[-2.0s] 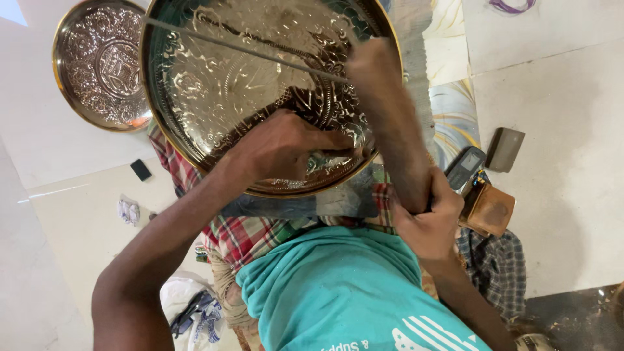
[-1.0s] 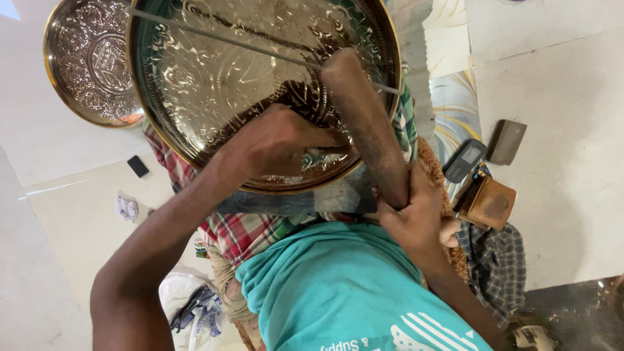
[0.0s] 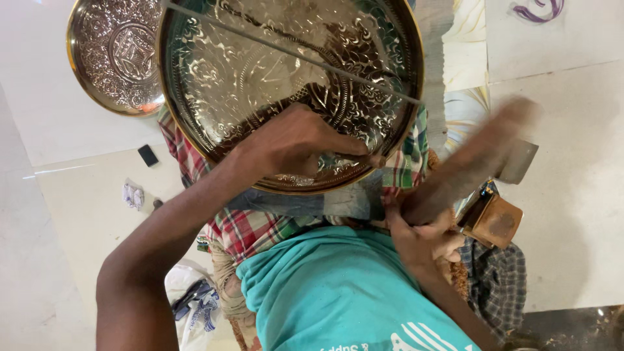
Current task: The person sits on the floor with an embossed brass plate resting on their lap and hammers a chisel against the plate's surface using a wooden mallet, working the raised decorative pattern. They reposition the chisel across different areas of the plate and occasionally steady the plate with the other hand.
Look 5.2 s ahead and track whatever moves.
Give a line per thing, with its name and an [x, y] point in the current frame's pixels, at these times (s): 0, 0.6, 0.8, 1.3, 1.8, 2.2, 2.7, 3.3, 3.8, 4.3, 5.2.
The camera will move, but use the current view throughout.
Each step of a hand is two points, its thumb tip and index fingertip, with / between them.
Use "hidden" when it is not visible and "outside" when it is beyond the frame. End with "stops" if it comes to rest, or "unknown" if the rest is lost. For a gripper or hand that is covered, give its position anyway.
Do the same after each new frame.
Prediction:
long wooden mallet: [468, 163] [423, 141] [489, 166] [408, 150] [497, 160] [542, 236] [340, 159] [251, 191] [223, 175] [227, 181] [230, 172]
small metal chisel: [363, 159] [368, 159] [371, 159] [366, 158] [197, 162] [205, 140] [191, 179] hidden hidden hidden hidden
left hand: [315, 156]/[367, 150] [319, 150]/[374, 152] [321, 157]/[378, 149] [320, 163]/[375, 152] [222, 172]/[215, 158] [221, 145]/[211, 132] [195, 181]/[201, 171] [284, 209]/[267, 183] [260, 198]/[241, 178] [275, 207]/[248, 183] [280, 204]/[254, 184]
right hand: [392, 195]/[399, 191] [392, 193]/[404, 182] [394, 194]/[404, 191] [400, 200]/[412, 189] [402, 200]/[416, 194] [404, 203]/[428, 201] [350, 207]/[375, 184] [380, 208]/[382, 195] [473, 181]/[476, 178] [473, 180]/[470, 181] [470, 182]/[475, 188]

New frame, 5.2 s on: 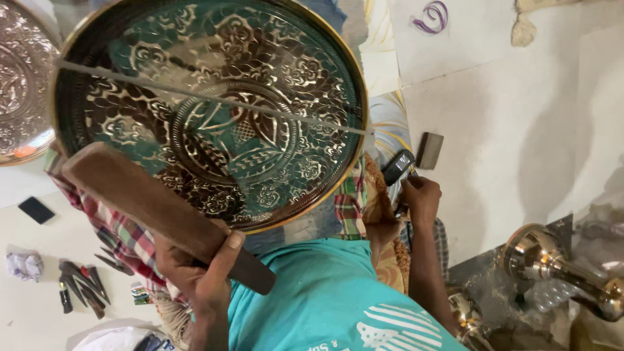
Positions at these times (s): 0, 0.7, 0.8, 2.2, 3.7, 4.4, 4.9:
long wooden mallet: [166, 216] [169, 217] [168, 218] [140, 227] [354, 162] [391, 130] [326, 140]
small metal chisel: hidden hidden hidden hidden [91, 206] [210, 180] [250, 181]
black keypad mobile phone: [397, 168] [396, 168] [396, 168] [394, 175] [380, 180] stops
left hand: [233, 238]/[198, 223] [235, 235]/[199, 220] [233, 238]/[199, 221] [203, 240]/[176, 217] [92, 203]/[100, 191] [230, 199]/[217, 171] [259, 201]/[254, 170]
right hand: [397, 173]/[401, 177] [400, 161]/[395, 165] [401, 165]/[398, 168] [391, 174]/[394, 155] [342, 242]/[335, 215] [336, 215]/[345, 202] [322, 220]/[331, 210]

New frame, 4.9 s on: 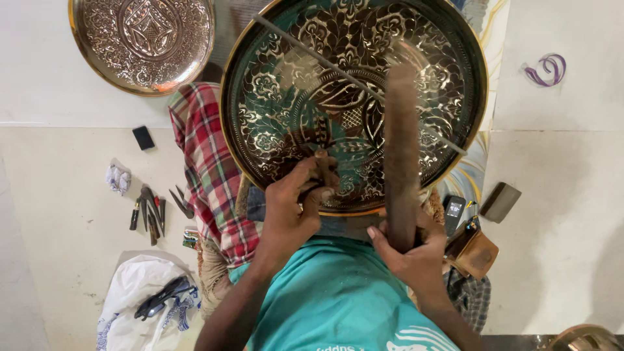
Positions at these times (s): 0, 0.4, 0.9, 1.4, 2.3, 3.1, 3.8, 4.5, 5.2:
long wooden mallet: [402, 156] [466, 183] [534, 171] [545, 176] [550, 168] [373, 134] [326, 143] [306, 121] [320, 152]
small metal chisel: [324, 170] [286, 233] [330, 236] [369, 239] [359, 320] [303, 168] [320, 181] [321, 180] [325, 186]
left hand: [325, 190]/[331, 161] [296, 221]/[297, 203] [354, 267]/[370, 233] [370, 253]/[375, 219] [337, 319]/[363, 301] [317, 190]/[308, 160] [314, 192]/[319, 188] [312, 198]/[321, 181] [309, 200]/[321, 189]
right hand: [372, 231]/[384, 224] [387, 227]/[399, 222] [417, 220]/[433, 220] [423, 221]/[442, 217] [431, 217]/[452, 212] [390, 220]/[410, 210] [409, 196]/[404, 170] [412, 184]/[422, 158] [427, 196]/[429, 170]

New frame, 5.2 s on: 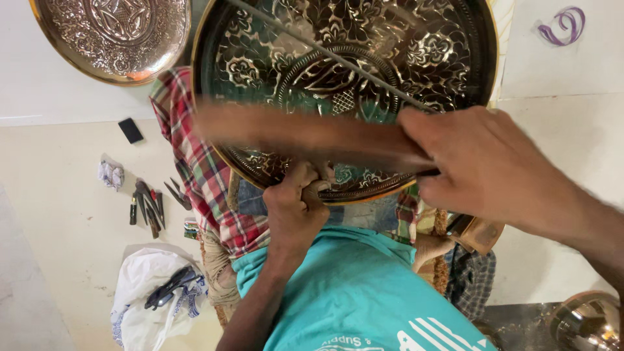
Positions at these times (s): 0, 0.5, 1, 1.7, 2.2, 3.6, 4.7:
long wooden mallet: [314, 137] [319, 138] [322, 145] [315, 75] [358, 92] [334, 84] [328, 135]
small metal chisel: [322, 172] [322, 172] [323, 174] [319, 162] [340, 165] [334, 166] [327, 174]
left hand: [307, 186]/[318, 175] [310, 186]/[319, 175] [314, 188]/[320, 175] [310, 181]/[320, 166] [308, 183]/[337, 155] [307, 189]/[331, 162] [307, 190]/[329, 160]
right hand: [430, 179]/[432, 151] [432, 180]/[432, 143] [435, 183]/[432, 152] [423, 172]/[430, 145] [387, 189]/[402, 165] [411, 180]/[429, 164] [414, 206]/[416, 156]

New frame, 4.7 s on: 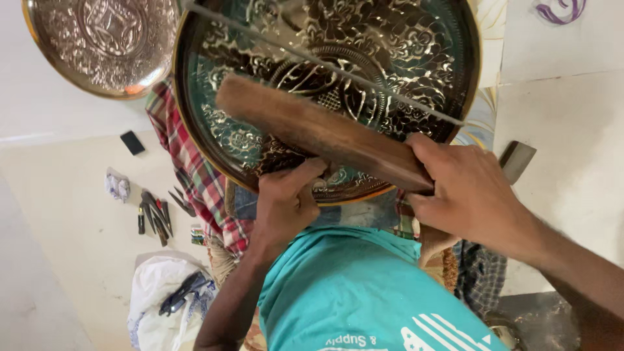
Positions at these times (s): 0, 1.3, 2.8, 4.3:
long wooden mallet: [324, 134] [325, 99] [324, 148] [297, 149]
small metal chisel: [326, 174] [324, 161] hidden hidden
left hand: [306, 190]/[326, 159] [314, 176]/[325, 157] [308, 176]/[327, 165] [297, 177]/[315, 166]
right hand: [415, 201]/[414, 150] [420, 181]/[424, 152] [436, 197]/[434, 158] [411, 200]/[410, 159]

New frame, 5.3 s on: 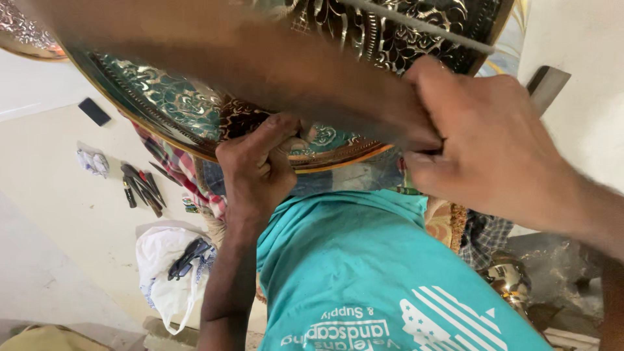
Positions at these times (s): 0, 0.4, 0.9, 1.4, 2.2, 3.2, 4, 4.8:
long wooden mallet: [249, 63] [269, 89] [254, 59] [304, 56] [232, 54] [274, 89] [413, 42] [378, 56]
small metal chisel: [300, 129] [301, 128] [301, 128] [309, 123] hidden hidden [313, 114] [324, 106]
left hand: [273, 139]/[294, 120] [279, 137]/[298, 123] [284, 135]/[293, 125] [270, 130]/[305, 107] [278, 130]/[298, 119] [280, 130]/[296, 127] [271, 132]/[302, 104] [287, 120]/[314, 94]
right hand: [415, 156]/[426, 95] [425, 160]/[430, 111] [422, 154]/[433, 101] [387, 162]/[409, 132] [406, 163]/[413, 116] [416, 172]/[425, 129] [409, 129]/[431, 78] [381, 170]/[402, 138]

